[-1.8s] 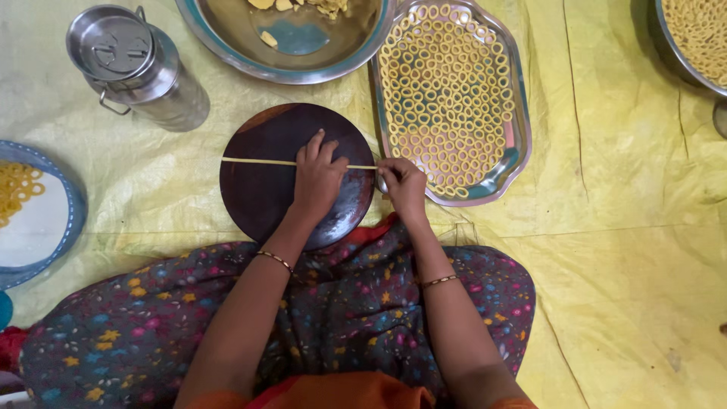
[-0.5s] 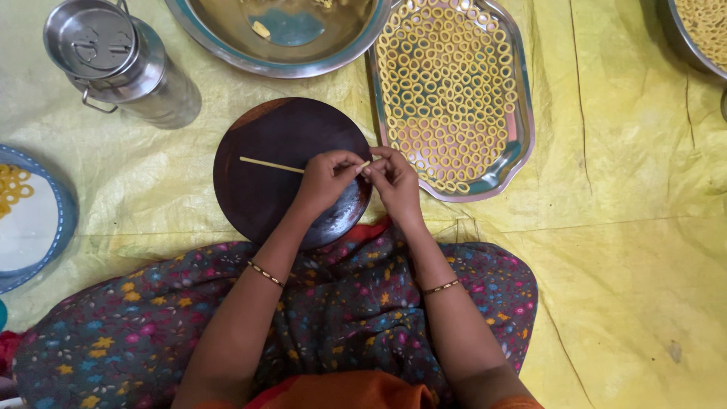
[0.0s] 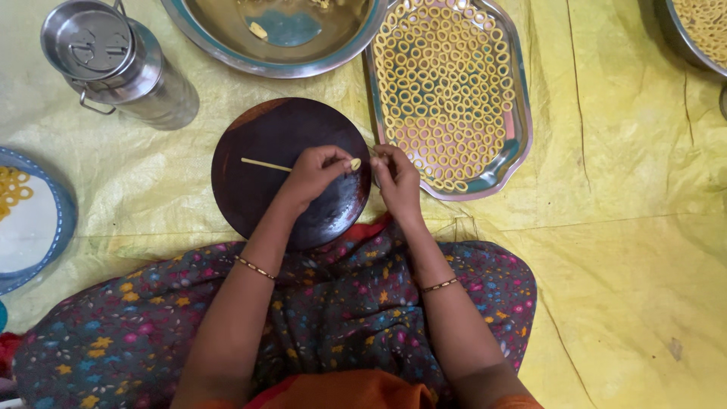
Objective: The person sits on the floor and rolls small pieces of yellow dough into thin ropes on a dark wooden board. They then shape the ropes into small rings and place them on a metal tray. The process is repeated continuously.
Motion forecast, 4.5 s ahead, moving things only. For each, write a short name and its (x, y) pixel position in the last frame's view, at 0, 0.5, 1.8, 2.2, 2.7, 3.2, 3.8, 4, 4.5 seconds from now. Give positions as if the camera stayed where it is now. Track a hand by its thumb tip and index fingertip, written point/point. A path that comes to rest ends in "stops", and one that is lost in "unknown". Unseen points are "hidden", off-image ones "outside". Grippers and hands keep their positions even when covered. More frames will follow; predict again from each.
small yellow dough ring: (356, 165) (357, 175) (360, 170) (362, 174) (366, 170) (444, 180) hidden hidden hidden
left hand: (348, 164)/(352, 164) (351, 169)/(352, 172) (355, 171)/(350, 167) (356, 173)/(358, 175) (360, 169)/(365, 172) (446, 183)/(435, 178) (467, 178)/(467, 177) (470, 178)/(472, 176) (423, 177)/(402, 152)
right hand: (374, 159)/(375, 148) (360, 174)/(357, 166) (366, 170)/(367, 149) (365, 170)/(367, 149) (430, 138)/(434, 124) (607, 162)/(614, 154) (613, 159)/(615, 149) (611, 157)/(611, 146) (606, 155)/(605, 145)

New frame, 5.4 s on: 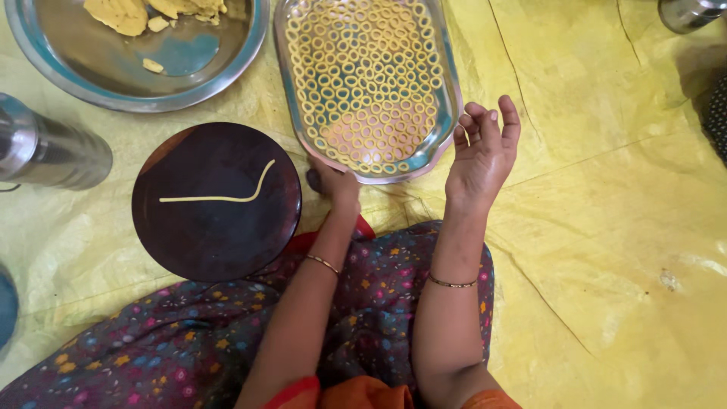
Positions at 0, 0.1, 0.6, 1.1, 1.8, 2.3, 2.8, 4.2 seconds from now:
thin yellow dough rope: (228, 199) (228, 199) (228, 199) (228, 199) (231, 198) (214, 201) (215, 204) (209, 213)
steel tray of dough rings: (367, 77) (374, 77) (393, 83) (380, 74) (369, 79) stops
left hand: (349, 173)/(309, 153) (340, 168)/(306, 142) (346, 171)/(334, 158) (330, 163)/(311, 141) (176, 208)/(173, 205) (184, 205)/(144, 180) (284, 165)/(258, 126) (278, 167)/(249, 127)
right hand: (494, 113)/(503, 100) (493, 113)/(502, 98) (484, 111)/(483, 100) (464, 109)/(464, 97) (283, 182)/(280, 170) (283, 180)/(283, 166) (285, 171)/(286, 158) (285, 173)/(288, 158)

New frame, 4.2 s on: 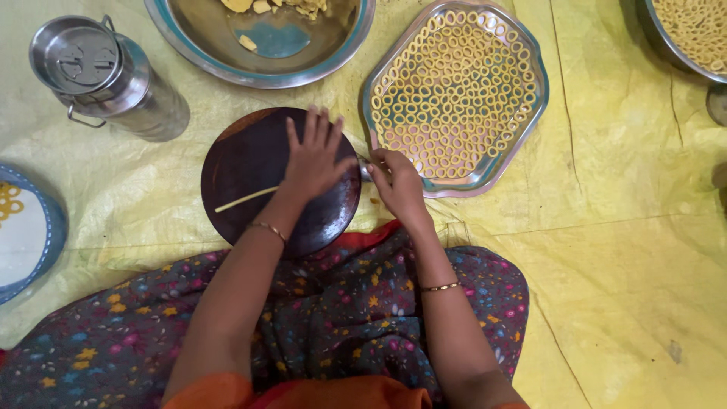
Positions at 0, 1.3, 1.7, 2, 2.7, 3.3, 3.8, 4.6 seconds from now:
thin yellow dough rope: (275, 189) (280, 187) (276, 181) (280, 195) (282, 199) (277, 173) (284, 187) (282, 210)
left hand: (356, 160)/(339, 116) (358, 219)/(334, 173) (360, 203)/(333, 161) (357, 225)/(338, 184) (341, 241)/(310, 200) (303, 163)/(272, 122) (315, 203)/(287, 159) (342, 228)/(322, 181)

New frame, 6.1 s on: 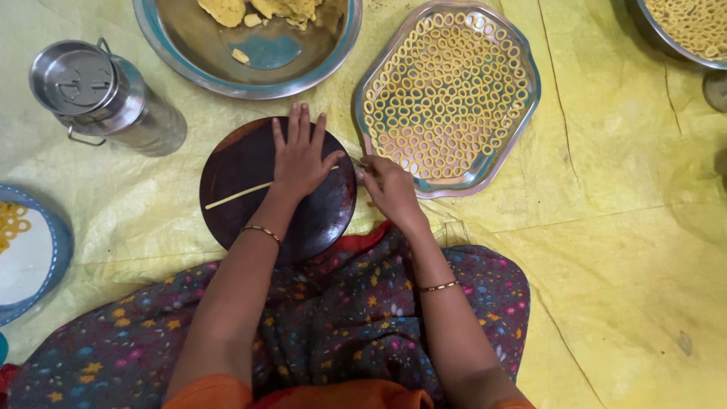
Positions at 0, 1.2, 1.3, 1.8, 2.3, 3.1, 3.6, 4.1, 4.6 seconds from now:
thin yellow dough rope: (269, 185) (280, 192) (286, 203) (268, 195) (286, 219) (286, 219) (277, 201) (282, 210) (283, 222)
left hand: (342, 153)/(321, 113) (367, 174)/(358, 132) (372, 206)/(363, 166) (344, 147)/(326, 110) (359, 223)/(352, 176) (343, 220)/(328, 173) (330, 175)/(311, 134) (360, 227)/(333, 186) (358, 250)/(337, 209)
right hand: (361, 173)/(365, 160) (377, 161)/(377, 160) (376, 162)/(377, 160) (376, 163)/(379, 162) (374, 165)/(375, 162) (374, 166)/(375, 161) (374, 165)/(375, 162) (372, 166)/(373, 163) (357, 196)/(357, 180)

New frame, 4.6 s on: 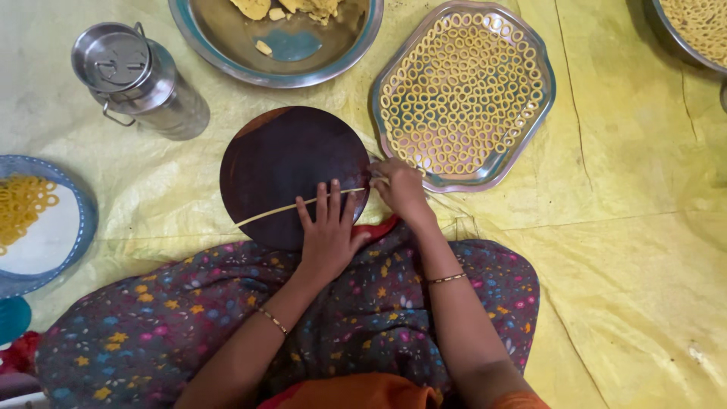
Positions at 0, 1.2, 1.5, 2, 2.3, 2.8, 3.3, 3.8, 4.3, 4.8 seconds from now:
thin yellow dough rope: (298, 204) (302, 200) (301, 202) (280, 210) (282, 209) (281, 214) (271, 221) (309, 221) (309, 221) (271, 222)
small yellow dough ring: hidden hidden hidden (341, 182) (345, 185) (346, 191) stops
left hand: (368, 236)/(350, 194) (331, 190)/(330, 176) (336, 190)/(333, 188) (339, 183)/(341, 180) (341, 186)/(343, 182) (342, 191)/(346, 190) (339, 193)/(345, 197) (338, 195)/(344, 200) (341, 199)/(343, 201) (335, 196)/(334, 195)
right hand: (370, 183)/(370, 167) (370, 178)/(370, 169) (365, 180)/(365, 170) (351, 190)/(349, 179) (352, 189)/(354, 172) (351, 188)/(360, 171) (349, 193)/(341, 184) (345, 201)/(339, 190) (343, 200)/(342, 194) (351, 195)/(347, 189)

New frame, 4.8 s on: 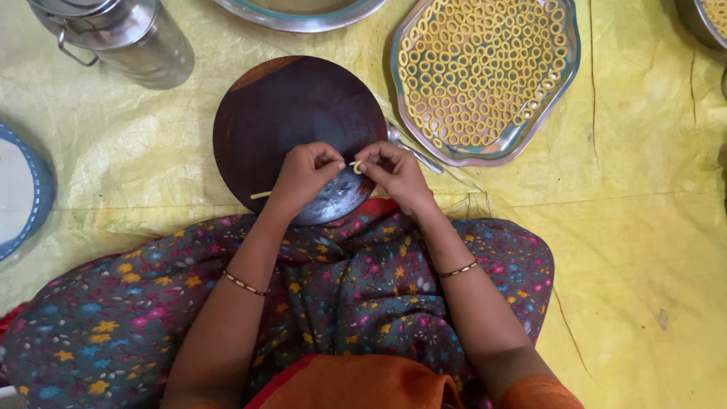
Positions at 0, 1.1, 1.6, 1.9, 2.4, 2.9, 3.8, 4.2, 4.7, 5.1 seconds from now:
thin yellow dough rope: (273, 193) (302, 206) stops
small yellow dough ring: (358, 167) (354, 173) (353, 187) (358, 203) (355, 234) (342, 235) (353, 220) (325, 192) (301, 184) (295, 172)
left hand: (343, 165)/(341, 164) (345, 176)/(347, 176) (342, 180)/(348, 185) (344, 204)/(350, 203) (342, 237)/(348, 230) (335, 235)/(339, 224) (342, 213)/(350, 215) (315, 190)/(322, 190) (292, 178)/(296, 179) (294, 186)/(295, 172)
right hand: (362, 167)/(358, 159) (355, 164)/(353, 146) (356, 179)/(355, 162) (371, 198)/(372, 182) (376, 241)/(379, 221) (369, 246)/(369, 225) (361, 219)/(363, 198) (321, 226)/(321, 216) (307, 225)/(322, 222) (306, 223)/(318, 220)

